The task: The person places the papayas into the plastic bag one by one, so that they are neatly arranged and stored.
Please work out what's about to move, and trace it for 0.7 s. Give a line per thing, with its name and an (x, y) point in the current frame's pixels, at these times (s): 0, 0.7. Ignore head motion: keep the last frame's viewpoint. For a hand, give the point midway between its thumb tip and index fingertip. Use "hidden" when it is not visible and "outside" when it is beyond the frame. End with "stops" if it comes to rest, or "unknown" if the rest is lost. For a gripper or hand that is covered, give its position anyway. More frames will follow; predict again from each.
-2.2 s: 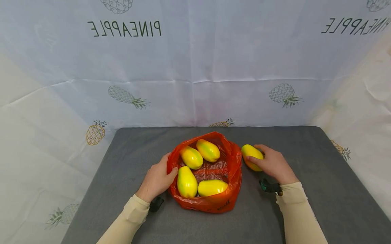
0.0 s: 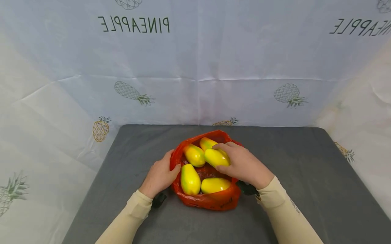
right hand: (215, 159) (214, 167)

